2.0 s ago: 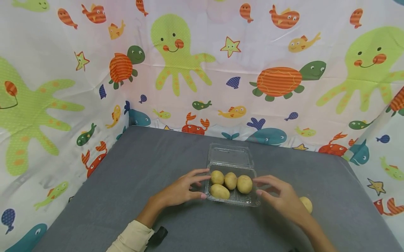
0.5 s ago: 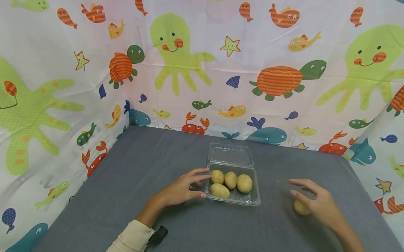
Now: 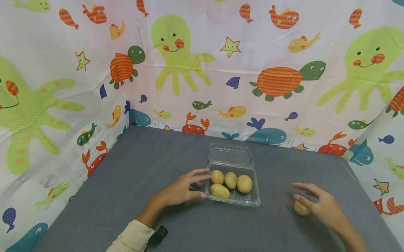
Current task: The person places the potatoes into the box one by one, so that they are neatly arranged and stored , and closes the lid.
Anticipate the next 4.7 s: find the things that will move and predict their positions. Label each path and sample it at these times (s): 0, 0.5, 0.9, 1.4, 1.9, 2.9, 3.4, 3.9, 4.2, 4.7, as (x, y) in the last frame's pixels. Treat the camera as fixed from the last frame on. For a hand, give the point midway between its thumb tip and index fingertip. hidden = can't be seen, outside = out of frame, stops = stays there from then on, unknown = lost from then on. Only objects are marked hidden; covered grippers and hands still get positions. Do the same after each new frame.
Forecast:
oval yellow potato: (302, 207) (302, 207) (300, 205) (302, 206) (302, 205) (301, 204) (296, 199) (292, 196) (289, 193) (282, 190)
right hand: (292, 189) (294, 191) (296, 194) (297, 198) (298, 202) (298, 202) (292, 198) (288, 195) (285, 191) (280, 187)

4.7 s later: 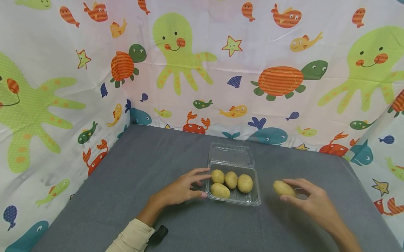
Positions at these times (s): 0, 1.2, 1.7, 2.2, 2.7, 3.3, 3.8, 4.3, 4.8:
oval yellow potato: (284, 190) (264, 186) (256, 186) (251, 187) (248, 189) (245, 190) (245, 192) stops
right hand: (281, 187) (262, 184) (255, 184) (250, 185) (246, 186) (243, 188) stops

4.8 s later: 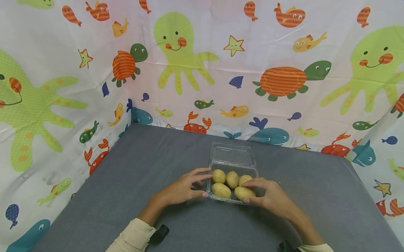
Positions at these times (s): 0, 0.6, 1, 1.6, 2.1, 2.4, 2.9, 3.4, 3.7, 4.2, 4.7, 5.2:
right hand: (243, 191) (243, 191) (243, 192) (244, 190) (245, 187) (245, 182) (243, 175) (246, 162) (248, 157) (251, 154) (253, 155) (254, 157)

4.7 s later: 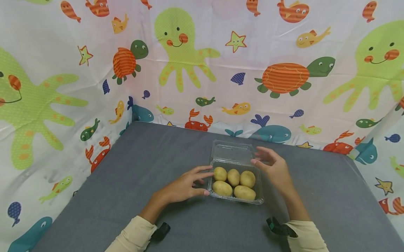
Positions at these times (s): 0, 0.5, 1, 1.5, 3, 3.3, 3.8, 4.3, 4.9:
right hand: (255, 153) (256, 155) (256, 157) (256, 157) (265, 152) (266, 153) (267, 156) (266, 163) (261, 170)

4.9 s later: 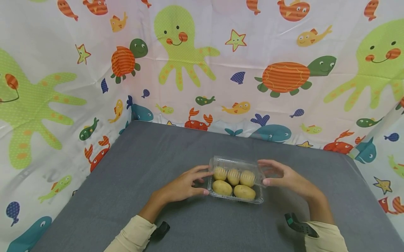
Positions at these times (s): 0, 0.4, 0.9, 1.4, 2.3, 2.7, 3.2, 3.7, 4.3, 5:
right hand: (261, 170) (259, 174) (257, 176) stops

